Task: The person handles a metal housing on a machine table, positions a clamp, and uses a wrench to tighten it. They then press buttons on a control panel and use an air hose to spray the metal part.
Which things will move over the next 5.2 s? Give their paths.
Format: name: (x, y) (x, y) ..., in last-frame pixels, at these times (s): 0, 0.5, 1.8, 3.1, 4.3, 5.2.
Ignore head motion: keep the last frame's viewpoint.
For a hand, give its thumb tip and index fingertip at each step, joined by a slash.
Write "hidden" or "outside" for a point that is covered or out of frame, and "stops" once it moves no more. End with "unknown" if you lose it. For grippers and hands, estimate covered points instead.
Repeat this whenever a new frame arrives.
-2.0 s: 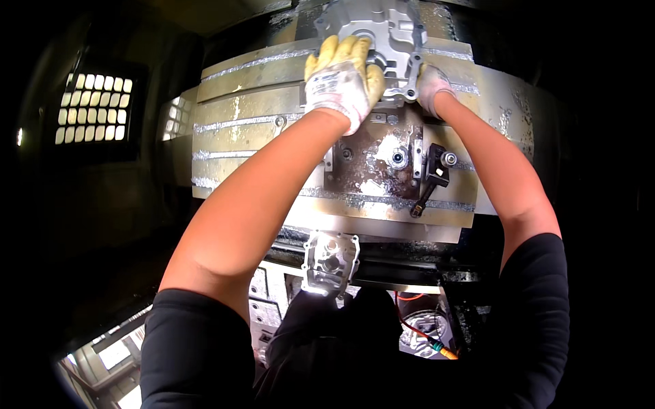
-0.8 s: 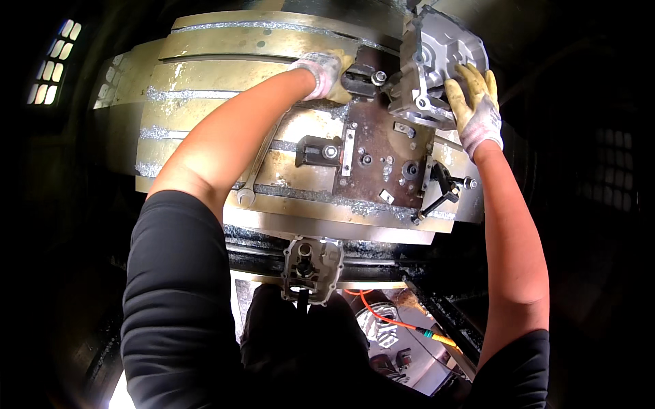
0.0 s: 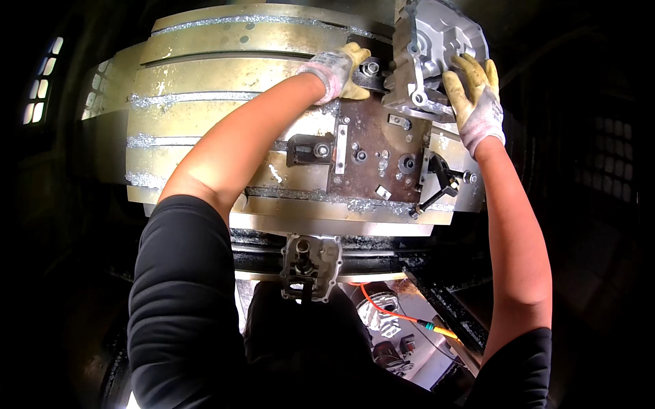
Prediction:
gray metal housing: (434, 53) (435, 69) (431, 167) stops
short black clamp: (368, 74) (382, 70) hidden hidden hidden hidden
left hand: (366, 91)/(367, 52) (381, 74)/(379, 59) (250, 306)/(248, 313) (248, 306)/(249, 306) (420, 151)/(425, 146) (290, 220)/(293, 217)
right hand: (448, 78)/(457, 61) (448, 75)/(458, 57) (417, 171)/(436, 147) (423, 221)/(422, 215) (372, 288)/(367, 286) (377, 283)/(369, 282)

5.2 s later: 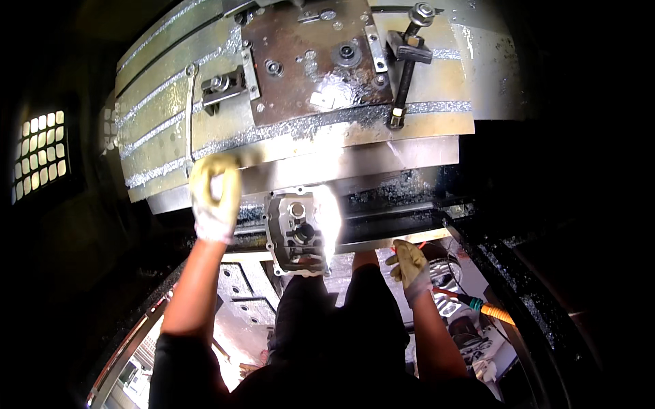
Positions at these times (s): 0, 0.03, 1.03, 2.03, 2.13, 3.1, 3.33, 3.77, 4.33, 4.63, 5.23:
metal housing with round flange: (301, 231) (301, 231) (306, 238) (308, 262) (291, 264) (312, 30) (309, 33) (303, 37) (309, 40) (284, 35) (324, 43)
slotted clamp with long bolt: (409, 51) (409, 51) (409, 51) (409, 51) (409, 51) (409, 51) (409, 51) (409, 51) (409, 51) (409, 51) (405, 36)
left hand: (225, 172)/(222, 166) (218, 191)/(216, 189) (309, 264)/(306, 248) (269, 269)/(292, 274) (262, 263)/(275, 249) (250, 42)/(268, 44) (262, 48)/(270, 46) (260, 48)/(277, 57) (259, 58)/(272, 60) (231, 40)/(214, 39) outside
right hand: (401, 246)/(394, 245) (400, 245)/(393, 245) (361, 213)/(353, 210) (355, 253)/(365, 232) (355, 245)/(370, 223) outside outside outside/(332, 2) outside/(363, 12) (446, 0)/(440, 23) (433, 39)/(410, 46)

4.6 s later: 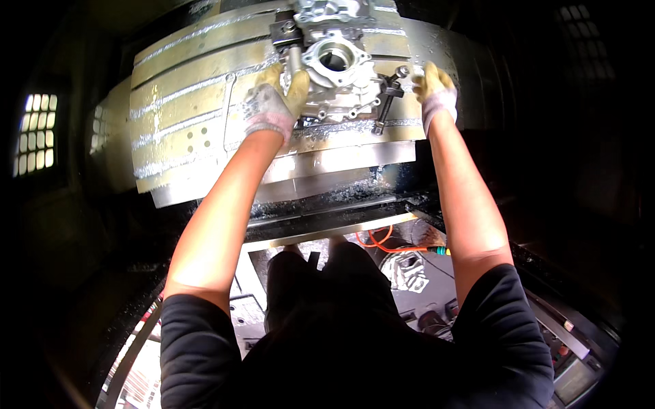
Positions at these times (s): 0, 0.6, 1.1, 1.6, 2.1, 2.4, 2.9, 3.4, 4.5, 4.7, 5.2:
metal housing with round flange: (333, 77) (359, 84) (373, 84) (374, 75) (370, 68) (363, 76) (313, 84) (302, 84) (301, 82) (297, 83) (320, 82)
slotted clamp with long bolt: (390, 90) (388, 78) (395, 72) (392, 72) (386, 69) (381, 70) (399, 69) stops
left hand: (307, 73)/(282, 65) (368, 56)/(367, 44) (367, 54)/(371, 47) (369, 58)/(375, 50) (359, 43)/(376, 29) (362, 46)/(378, 28) (260, 82)/(245, 67) (260, 114)/(257, 100) (278, 100)/(271, 96) (270, 95)/(263, 92) (223, 138)/(217, 141)
right hand: (414, 60)/(407, 71) (401, 80)/(386, 84) (397, 85)/(392, 59) (397, 86)/(391, 65) (400, 78)/(394, 65) (393, 73)/(396, 73) (308, 34)/outside (301, 41)/(298, 15) (301, 38)/(299, 13) (297, 39)/(296, 14) (295, 39)/(303, 9)

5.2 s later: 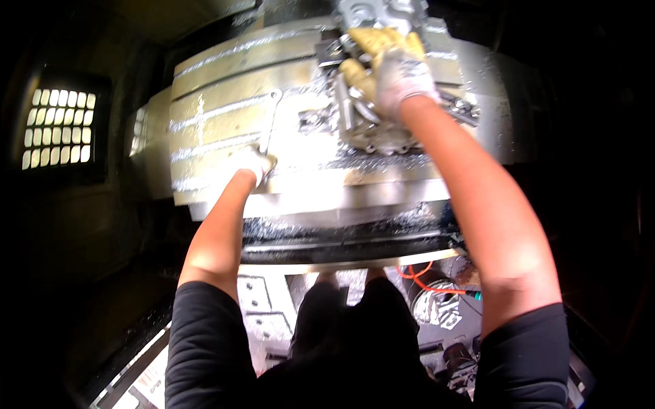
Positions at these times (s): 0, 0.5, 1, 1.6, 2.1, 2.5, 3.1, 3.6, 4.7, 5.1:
silver combination wrench: (270, 125) (407, 68) (462, 32) (469, 32) (472, 61) (418, 38) (419, 50) (427, 54) (481, 111) (447, 132)
left hand: (269, 157)/(263, 158) (375, 145)/(367, 158) outside outside (421, 97)/(422, 93) (412, 102)/(418, 97) (411, 101)/(414, 97) (415, 97)/(416, 94) (347, 176)/(348, 158) (248, 320)/(249, 318)
right hand: (349, 61)/(357, 28) (380, 108)/(375, 98) (442, 47)/(439, 45) (461, 50)/(447, 48) (478, 58)/(491, 69) (423, 34)/(444, 38) (423, 48)/(441, 48) (427, 53)/(442, 61) (487, 125)/(500, 139) (448, 138)/(428, 149)

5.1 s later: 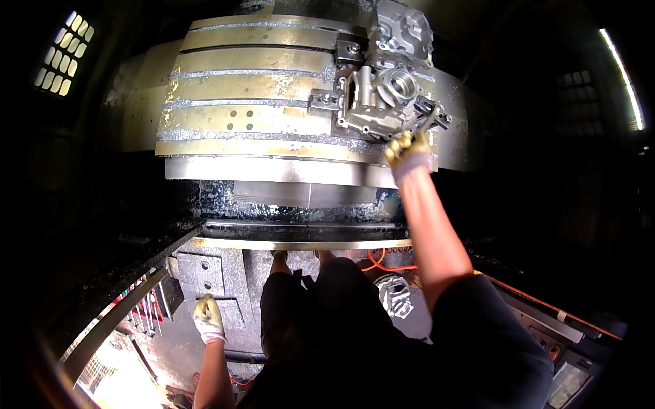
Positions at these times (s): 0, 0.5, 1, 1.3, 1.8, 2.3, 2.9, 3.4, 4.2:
silver combination wrench: (425, 125) (341, 143) (345, 130) (322, 138) (286, 110) (262, 98) (334, 59) (340, 58) (314, 57)
left hand: (211, 298)/(212, 296) (226, 293)/(226, 291) (217, 324)/(220, 325) (212, 335)/(215, 335) (210, 230)/(205, 219) (273, 97)/(274, 107) (338, 57)/(333, 75) (342, 58)/(338, 74) (266, 45)/(278, 44)
right hand: (423, 131)/(409, 135) (353, 165)/(348, 183) (357, 149)/(354, 160) (330, 150)/(322, 152) (264, 102)/(255, 113) (273, 126)/(271, 125) (374, 77)/(392, 55) stops

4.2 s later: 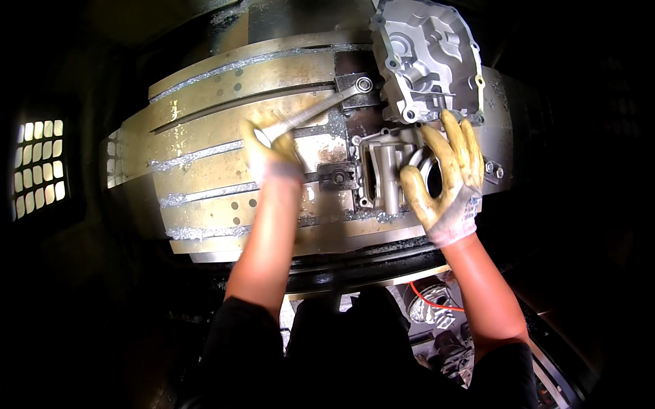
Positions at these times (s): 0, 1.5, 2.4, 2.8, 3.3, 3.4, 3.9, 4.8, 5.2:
silver combination wrench: (312, 110) (377, 349) hidden hidden hidden hidden hidden hidden hidden
sliding machine door with handle: hidden (546, 373) (549, 287) (559, 358) (559, 358) (559, 358) (529, 371) outside outside
sliding machine door with handle: hidden outside (167, 329) (205, 337) (171, 328) (143, 334) (128, 357) outside outside
left hand: (240, 116)/(257, 106) (392, 320)/(408, 314) (267, 313)/(264, 312) (309, 335)/(301, 333) (236, 354)/(229, 348) (193, 373)/(187, 367) outside/(160, 395) outside outside
right hand: (411, 172)/(433, 130) (368, 371)/(355, 360) (513, 282)/(507, 280) (530, 371)/(533, 360) (537, 368)/(542, 361) (550, 377)/(562, 366) unknown

